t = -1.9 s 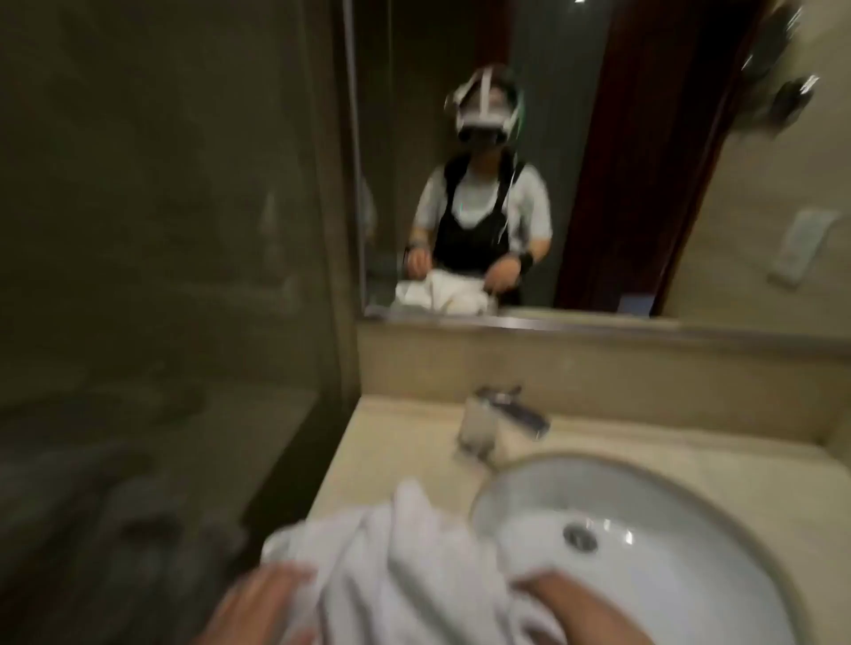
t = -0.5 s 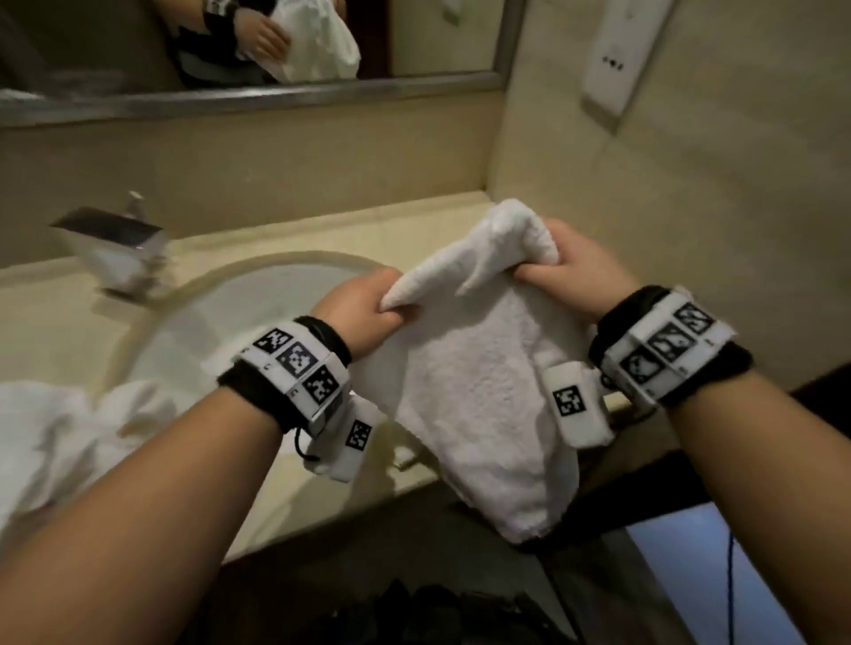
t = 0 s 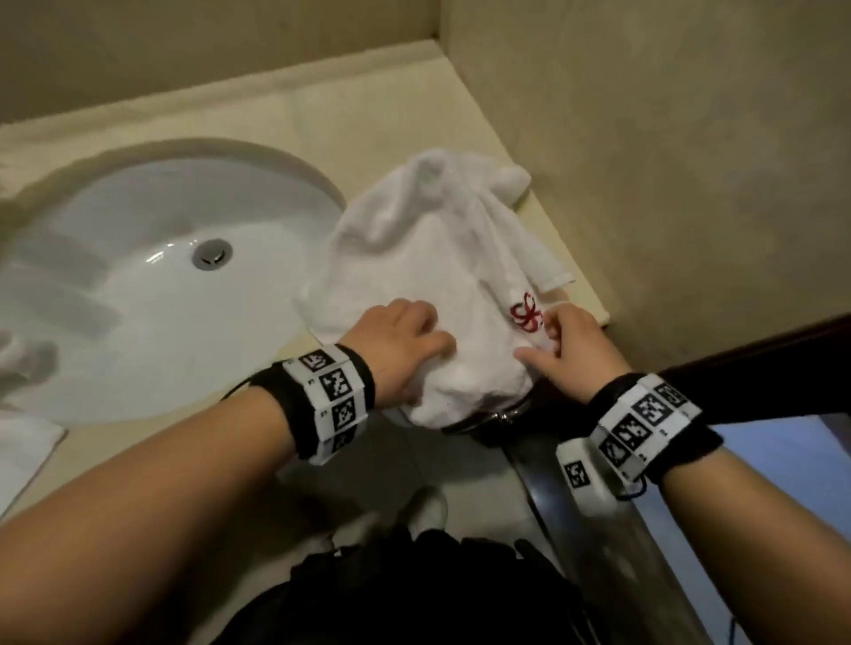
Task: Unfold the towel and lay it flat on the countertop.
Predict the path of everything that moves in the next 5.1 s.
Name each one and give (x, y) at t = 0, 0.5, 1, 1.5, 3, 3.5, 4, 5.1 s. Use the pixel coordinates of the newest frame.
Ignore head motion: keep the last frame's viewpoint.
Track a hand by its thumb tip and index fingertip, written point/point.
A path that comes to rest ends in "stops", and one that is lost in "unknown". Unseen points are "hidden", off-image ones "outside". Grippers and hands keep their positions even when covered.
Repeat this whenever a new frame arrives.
white towel with red flower logo: (436, 279) (454, 267) (409, 255) (440, 269) (319, 16) (341, 204) (350, 207) (363, 206)
left hand: (422, 394)/(444, 343) (464, 304)/(442, 270) (416, 87)/(447, 44) (498, 129)/(427, 67) outside (132, 84)/(146, 114) (196, 106)/(202, 107) (341, 293)/(329, 245)
right hand: (515, 347)/(539, 328) (526, 202)/(522, 231) (421, 188)/(427, 88) outside/(481, 7) outside (397, 15)/(411, 26) (384, 36)/(379, 44) (519, 210)/(533, 223)

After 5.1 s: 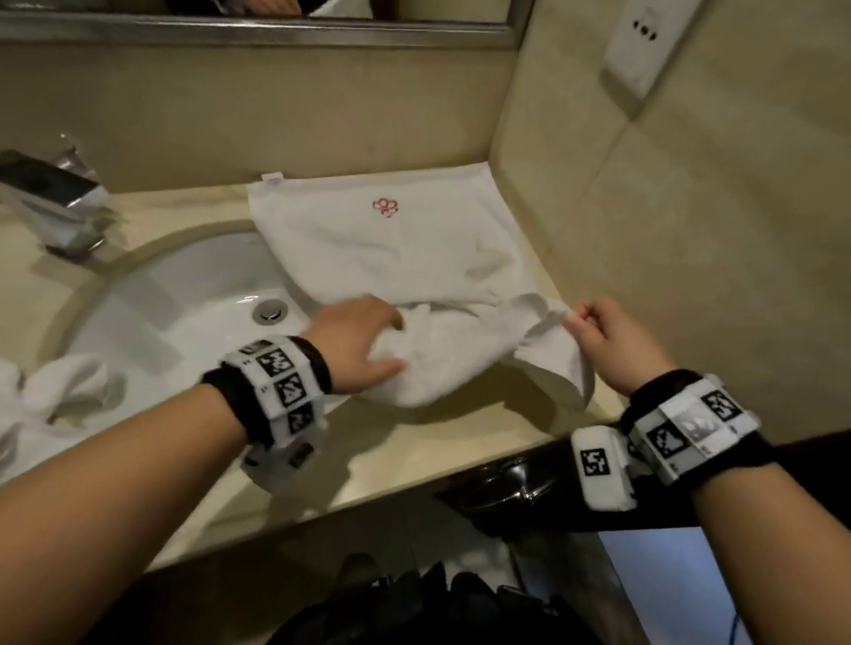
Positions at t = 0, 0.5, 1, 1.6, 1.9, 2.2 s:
white towel with red flower logo: (425, 293) (426, 268) (447, 281) (447, 382) (435, 379) (423, 358)
left hand: (409, 364)/(398, 322) (472, 339)/(471, 329) (316, 283)/(338, 278) (325, 602)/(325, 583) (308, 563)/(298, 550) (273, 496)/(254, 489)
right hand: (559, 314)/(570, 326) (475, 378)/(502, 310) (629, 294)/(630, 269) (593, 492)/(635, 501) (580, 446)/(587, 449) (549, 401)/(550, 394)

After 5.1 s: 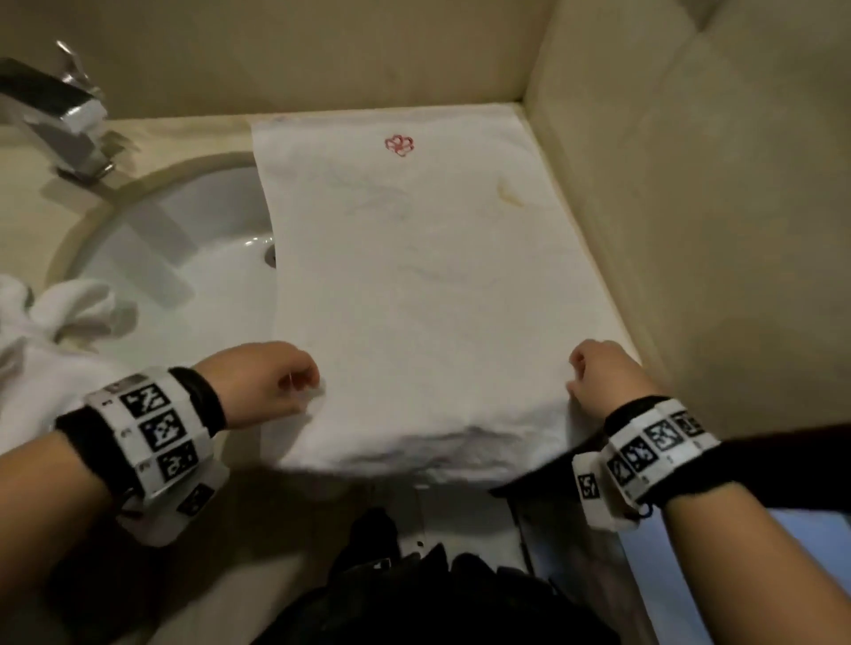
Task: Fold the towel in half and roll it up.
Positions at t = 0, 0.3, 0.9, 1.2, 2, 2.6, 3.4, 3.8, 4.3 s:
white towel with red flower logo: (432, 293) (427, 302) (396, 281) (396, 275) (421, 277) (484, 269) (453, 207) (486, 240) (481, 240)
left hand: (309, 401)/(318, 385) (307, 433)/(329, 404) (350, 370)/(364, 356) (344, 385)/(377, 358) (389, 288)/(399, 290) (516, 241)/(531, 241) (318, 123)/(339, 122) (376, 50)/(378, 36) (422, 142)/(402, 135)
right hand: (568, 375)/(573, 362) (599, 370)/(599, 370) (293, 426)/(342, 419) (391, 432)/(407, 406) (532, 513)/(514, 520) (627, 394)/(646, 381) (398, 168)/(401, 165) (534, 136)/(536, 161) (534, 152)/(540, 160)

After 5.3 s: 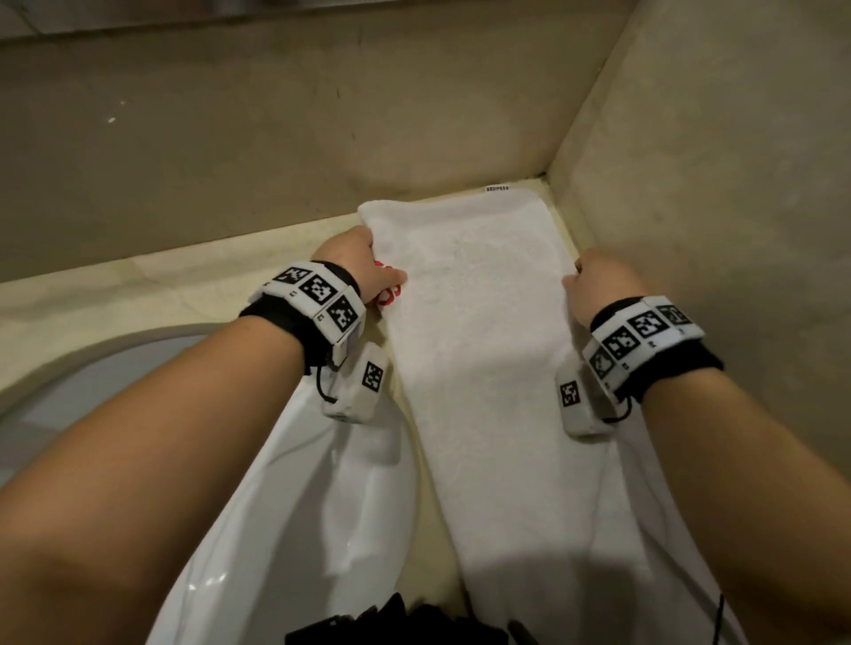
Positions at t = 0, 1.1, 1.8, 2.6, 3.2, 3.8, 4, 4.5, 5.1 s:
white towel with red flower logo: (505, 419) (519, 446) (506, 467) (518, 500) (535, 534) (535, 533) (541, 548) (514, 503) (513, 464)
left hand: (406, 268)/(375, 266) (468, 441)/(454, 435) (443, 516)/(429, 519) (469, 640)/outside outside outside outside (393, 399)/(378, 351) (393, 351)/(395, 317)
right hand: (574, 276)/(583, 270) (651, 419)/(617, 422) (637, 500)/(620, 490) (663, 589)/(661, 590) outside outside outside (550, 353)/(537, 333) (522, 305)/(526, 290)

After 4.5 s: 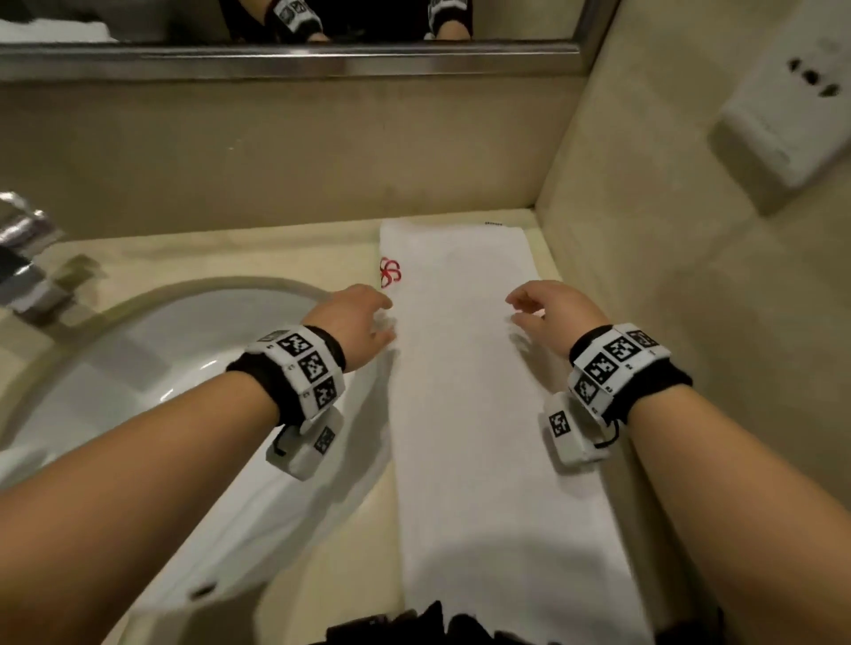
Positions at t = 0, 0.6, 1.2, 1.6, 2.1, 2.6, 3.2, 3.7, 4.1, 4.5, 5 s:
white towel with red flower logo: (479, 432) (484, 414) (474, 434) (466, 323) (461, 328) (460, 348) (481, 413) (481, 431) (460, 426) (458, 425) (458, 396)
left hand: (393, 328)/(387, 300) (399, 310)/(404, 289) (383, 303)/(382, 300) (386, 152)/(382, 151) (382, 210)/(377, 196) (366, 220)/(351, 212) (445, 592)/(463, 561) (458, 619)/(466, 598) (420, 624)/(418, 580) (390, 583)/(402, 548) (379, 545)/(383, 515)
right hand: (514, 312)/(507, 300) (502, 291)/(509, 284) (528, 291)/(523, 279) (543, 149)/(547, 133) (505, 202)/(505, 202) (513, 201)/(523, 204) (551, 541)/(539, 532) outside/(526, 604) (536, 597)/(526, 572) (534, 612)/(533, 584) (550, 530)/(554, 500)

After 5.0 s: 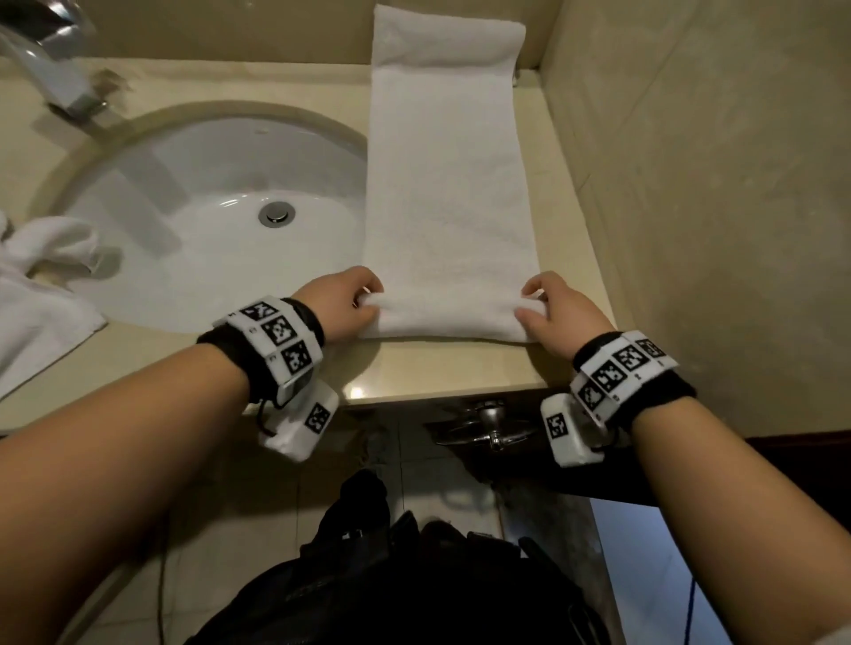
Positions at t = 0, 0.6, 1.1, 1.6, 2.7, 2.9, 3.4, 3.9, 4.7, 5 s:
white towel with red flower logo: (449, 193) (446, 176) (438, 160) (441, 154) (457, 245) (454, 252) (454, 254) (449, 263) (452, 274) (455, 264)
left hand: (374, 303)/(379, 290) (391, 294)/(401, 276) (400, 248)/(402, 238) (399, 223)/(402, 213) (438, 320)/(421, 298) (447, 300)/(424, 294) (458, 303)/(434, 287) (444, 301)/(435, 277) (427, 303)/(438, 238) (443, 288)/(448, 231)
right hand: (518, 309)/(524, 293) (507, 285)/(500, 273) (476, 274)/(475, 258) (476, 253)/(479, 232) (465, 312)/(470, 289) (476, 329)/(479, 307) (472, 326)/(486, 287) (456, 309)/(466, 266) (455, 273)/(459, 254) (464, 275)/(467, 249)

